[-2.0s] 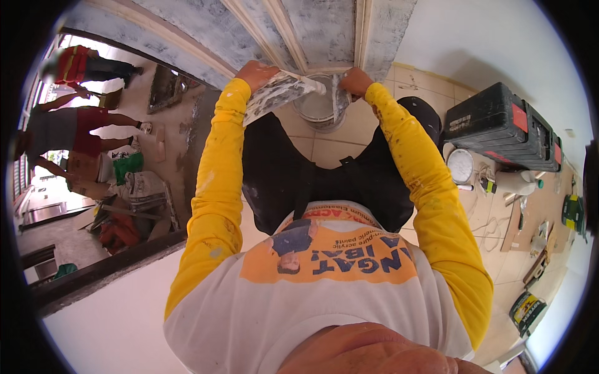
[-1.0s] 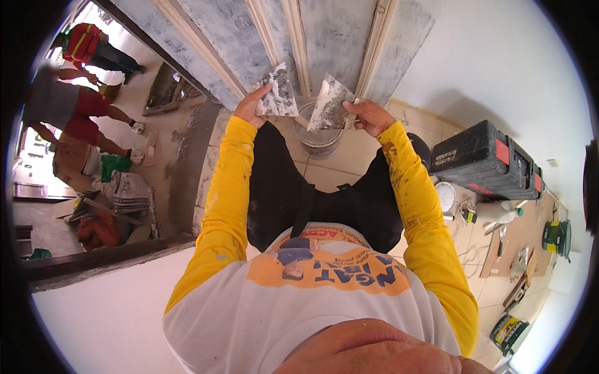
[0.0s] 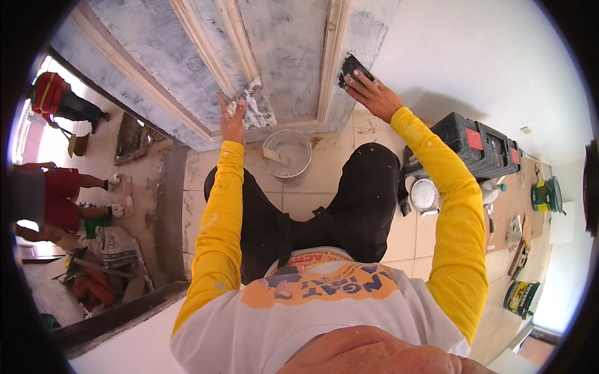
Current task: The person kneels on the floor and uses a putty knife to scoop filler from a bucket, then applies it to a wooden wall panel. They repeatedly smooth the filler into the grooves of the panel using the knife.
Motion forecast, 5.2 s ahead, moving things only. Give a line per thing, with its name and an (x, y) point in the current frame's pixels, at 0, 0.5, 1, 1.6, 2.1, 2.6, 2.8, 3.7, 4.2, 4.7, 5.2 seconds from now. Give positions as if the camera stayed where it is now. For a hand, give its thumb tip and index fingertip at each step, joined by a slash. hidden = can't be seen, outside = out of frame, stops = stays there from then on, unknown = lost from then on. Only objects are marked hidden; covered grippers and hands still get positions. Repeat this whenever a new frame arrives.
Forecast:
dark metal putty scraper: (355, 72) (380, 70) (358, 67) (357, 53) (374, 49) (396, 48) (381, 41) (378, 14) (409, 21) (375, 14) (394, 37)
right hand: (365, 99)/(347, 86) (387, 97)/(371, 83) (372, 91)/(353, 80) (372, 80)/(351, 69) (388, 77)/(366, 64) (405, 75)/(379, 61) (396, 69)/(370, 56) (404, 41)/(364, 30) (424, 49)/(392, 32) (391, 38)/(361, 29) (398, 63)/(375, 44)

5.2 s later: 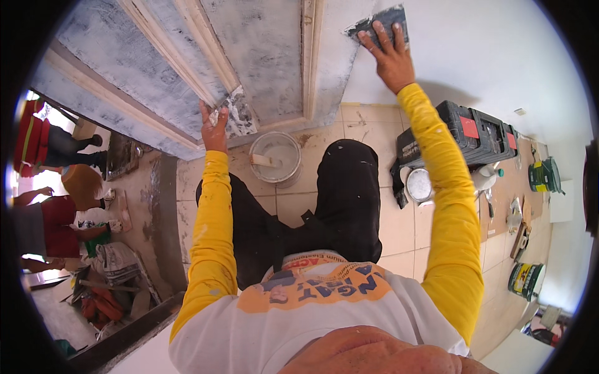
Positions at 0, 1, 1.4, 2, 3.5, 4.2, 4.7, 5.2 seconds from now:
dark metal putty scraper: (379, 26) (355, 23) (365, 62) (358, 37) (348, 88) (365, 83) (383, 22) (363, 102)
right hand: (384, 53)/(359, 35) (372, 48)/(342, 37) (358, 81)/(347, 65) (372, 66)/(342, 54) (344, 111)/(330, 90) (362, 99)/(353, 84) (373, 48)/(366, 25) (362, 119)/(352, 100)

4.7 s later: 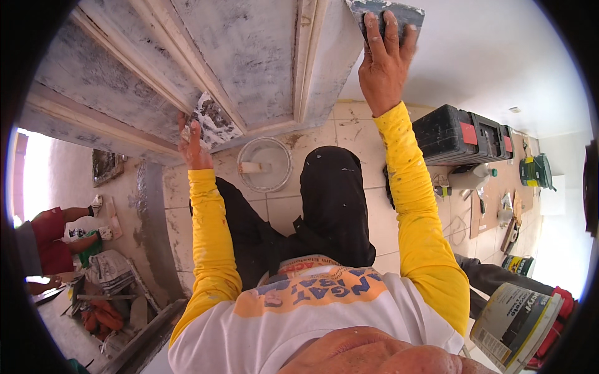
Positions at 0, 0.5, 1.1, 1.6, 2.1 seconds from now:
dark metal putty scraper: (387, 21) (355, 102) (342, 58) (359, 55) (352, 54)
right hand: (372, 49)/(367, 23) (355, 120)/(344, 100) (356, 90)/(329, 75) (375, 81)/(350, 67) (367, 89)/(341, 73)

